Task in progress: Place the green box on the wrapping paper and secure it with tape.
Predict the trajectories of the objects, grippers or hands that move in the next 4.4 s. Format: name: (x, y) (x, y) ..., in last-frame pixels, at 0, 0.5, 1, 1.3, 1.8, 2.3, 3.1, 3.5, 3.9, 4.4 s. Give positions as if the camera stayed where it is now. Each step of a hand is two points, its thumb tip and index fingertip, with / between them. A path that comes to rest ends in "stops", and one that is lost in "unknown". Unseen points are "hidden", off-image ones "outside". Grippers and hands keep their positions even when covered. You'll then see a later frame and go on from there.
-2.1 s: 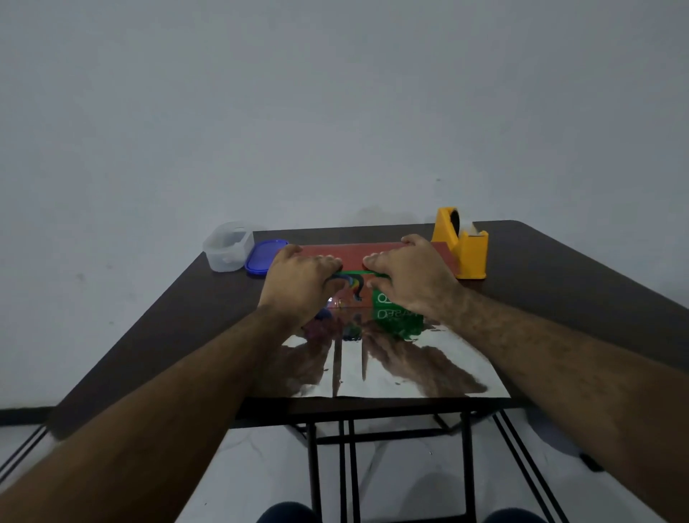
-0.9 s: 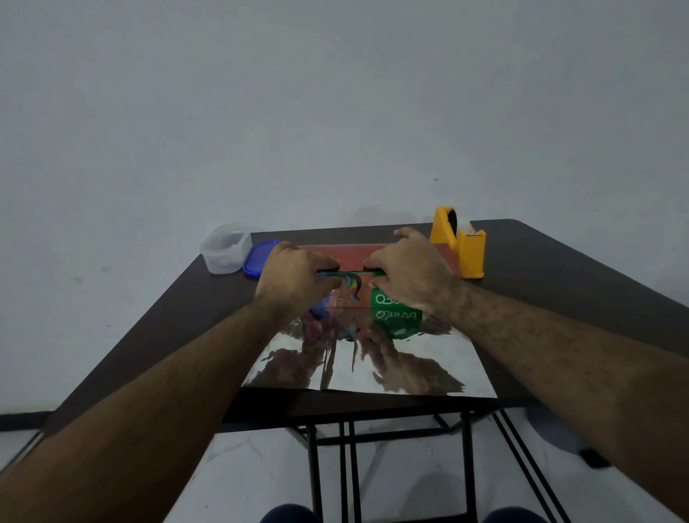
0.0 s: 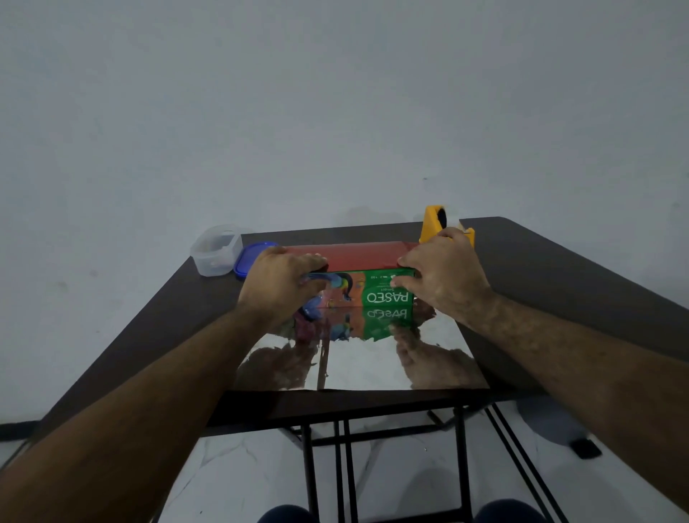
left hand: (324, 278)/(322, 253) (318, 279)/(317, 257) (315, 280)/(314, 258) (311, 284)/(313, 258) (343, 274)/(343, 255) (343, 274)/(347, 272) stops
right hand: (393, 286)/(405, 268) (393, 281)/(401, 265) (408, 284)/(408, 248) (371, 279)/(370, 262) (374, 274)/(373, 262) (384, 240)/(386, 238) (458, 230)/(469, 229) (465, 230)/(471, 228) (463, 242)/(473, 235) (463, 263)/(469, 262)

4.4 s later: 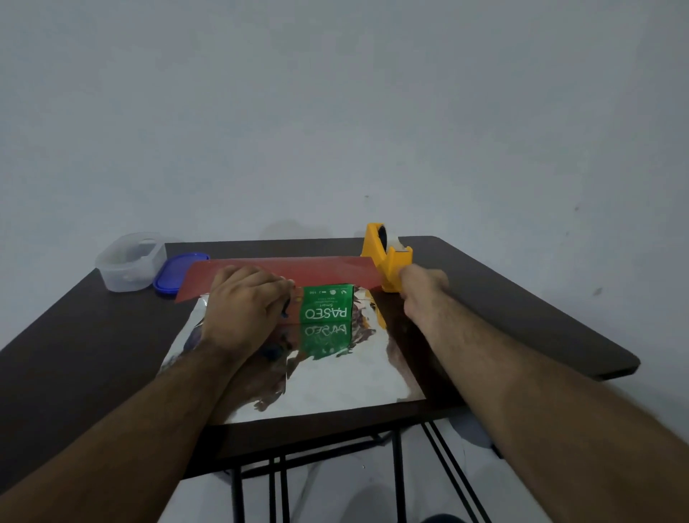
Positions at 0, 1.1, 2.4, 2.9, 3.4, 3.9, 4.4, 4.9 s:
piece of clear tape: (402, 270) (296, 280) (288, 286) (285, 286) (284, 286) (284, 288) (292, 288) (290, 287)
left hand: (282, 290)/(284, 286) (275, 289)/(266, 263) (281, 295)/(271, 272) (268, 297)/(270, 271) (282, 287)/(271, 274) (259, 287)/(263, 255) (282, 301)/(286, 288) (280, 295)/(282, 282)
right hand: (402, 280)/(407, 280) (298, 270)/(338, 262) (299, 287)/(333, 283) (288, 286)/(289, 277) (289, 296)/(294, 286) (285, 290)/(291, 285) (289, 294)/(296, 284) (289, 294)/(296, 284)

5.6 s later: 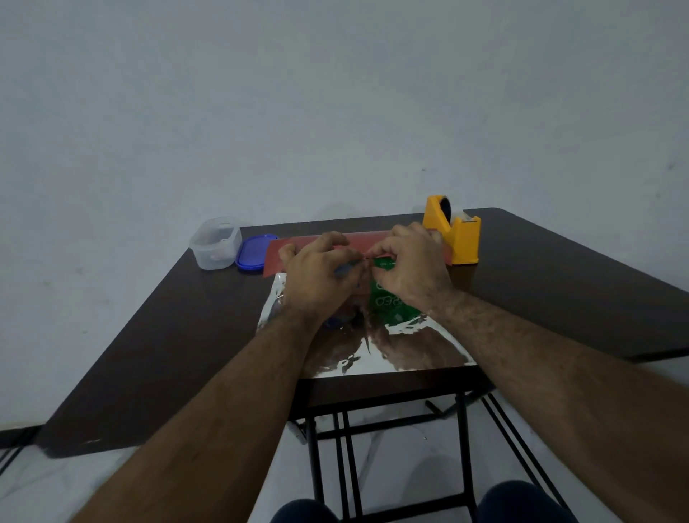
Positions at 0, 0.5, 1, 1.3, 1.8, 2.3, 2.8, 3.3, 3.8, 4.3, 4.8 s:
green Paseo tissue box: (368, 279) (368, 279) (370, 278) (382, 275) (403, 271) stops
red and silver wrapping paper: (364, 334) (364, 335) (369, 335) (372, 333) (391, 326) stops
piece of clear tape: hidden hidden hidden hidden hidden hidden hidden (468, 225) (450, 210) (442, 208) (395, 226)
left hand: (356, 263)/(357, 254) (358, 262)/(355, 255) (358, 262)/(355, 253) (370, 264)/(363, 240) (452, 222)/(445, 212) (465, 224)/(447, 225) (464, 224)/(446, 227) (461, 225)/(445, 227) (446, 202)/(441, 210) (441, 211)/(438, 212) (385, 228)/(384, 229)
right hand: (368, 269)/(369, 256) (365, 268)/(368, 256) (374, 267)/(383, 256) (433, 236)/(438, 241) (473, 202)/(482, 209) (468, 220)/(475, 221) (476, 222)/(476, 221) (469, 233)/(477, 235) (448, 214)/(454, 221) (446, 213)/(451, 212) (441, 225)/(452, 222)

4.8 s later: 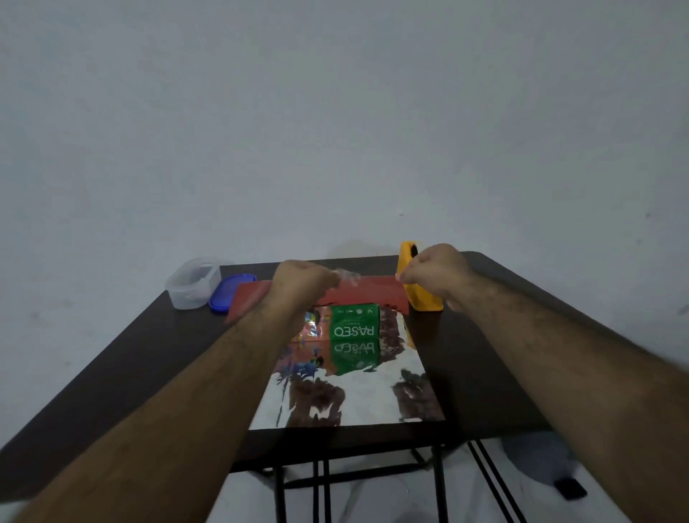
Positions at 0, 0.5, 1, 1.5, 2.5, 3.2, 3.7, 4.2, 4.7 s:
red and silver wrapping paper: (334, 375) (334, 375) (334, 381) (338, 381) (335, 385) (320, 385) (324, 387) (344, 389) (344, 389)
piece of clear tape: (348, 277) (358, 298) (359, 297) (363, 301) (364, 302) (362, 301) (357, 303) (365, 300) hidden
left hand: (338, 279)/(337, 280) (348, 302)/(349, 311) (346, 299)/(350, 312) (348, 304)/(351, 317) (354, 299)/(348, 316) (353, 305)/(355, 295) (349, 311)/(350, 300) (348, 294)/(353, 289) (418, 259)/(416, 266)
right hand: (397, 276)/(410, 272) (369, 300)/(372, 298) (378, 306)/(378, 302) (375, 292)/(382, 310) (369, 295)/(378, 305) (371, 294)/(381, 306) (362, 304)/(364, 298) (411, 284)/(417, 270) (425, 285)/(437, 280)

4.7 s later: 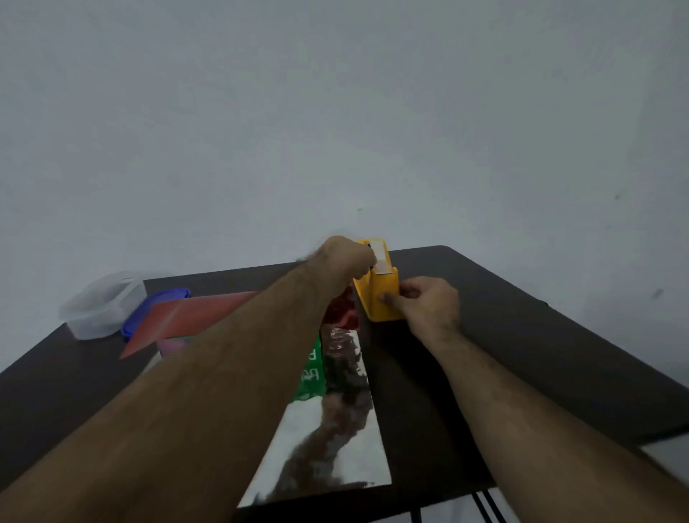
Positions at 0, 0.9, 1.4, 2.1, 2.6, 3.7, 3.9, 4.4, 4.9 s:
red and silver wrapping paper: (318, 415) (318, 415) (318, 415) (318, 415) (318, 415) (318, 415) (318, 415) (300, 406) (299, 407)
piece of clear tape: hidden hidden (379, 293) (293, 229) (198, 258) (150, 317) (155, 308) (186, 316) (186, 328)
left hand: (370, 261)/(366, 270) (376, 271)/(376, 268) (377, 310)/(376, 309) (280, 228)/(287, 231) (190, 265)/(204, 266) (140, 323)/(130, 333) (139, 316)/(137, 325) (174, 320)/(169, 328) (172, 335)/(161, 337)
right hand: (379, 292)/(395, 284) (385, 292)/(397, 280) (386, 297)/(395, 283) (303, 235)/(302, 237) (203, 260)/(205, 267) (162, 323)/(181, 319) (184, 299)/(227, 304) (221, 336)/(218, 327) (224, 338)/(223, 327)

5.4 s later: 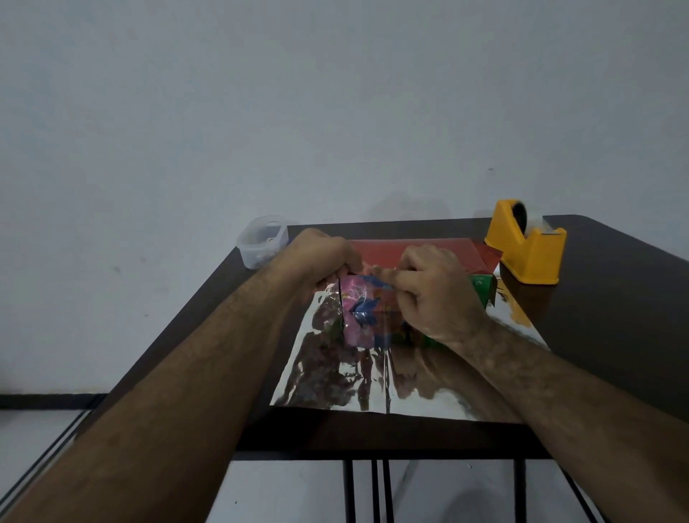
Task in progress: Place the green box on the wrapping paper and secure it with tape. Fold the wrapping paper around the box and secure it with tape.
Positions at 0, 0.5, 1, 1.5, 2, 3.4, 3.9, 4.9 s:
red and silver wrapping paper: (404, 358) (402, 356) (401, 356) (400, 352) (406, 347) (397, 314) (406, 308) (400, 314)
left hand: (356, 273)/(351, 269) (356, 264)/(341, 267) (336, 246)/(330, 252) (354, 278)/(358, 272) (340, 278)/(342, 255) (333, 300)/(351, 298) (400, 317)/(375, 272) (397, 316)/(382, 265)
right hand: (399, 279)/(379, 265) (380, 266)/(386, 278) (373, 262)/(375, 268) (372, 277)/(373, 267) (383, 281)/(389, 254) (397, 271)/(394, 269) (412, 269)/(412, 272) (397, 312)/(408, 262)

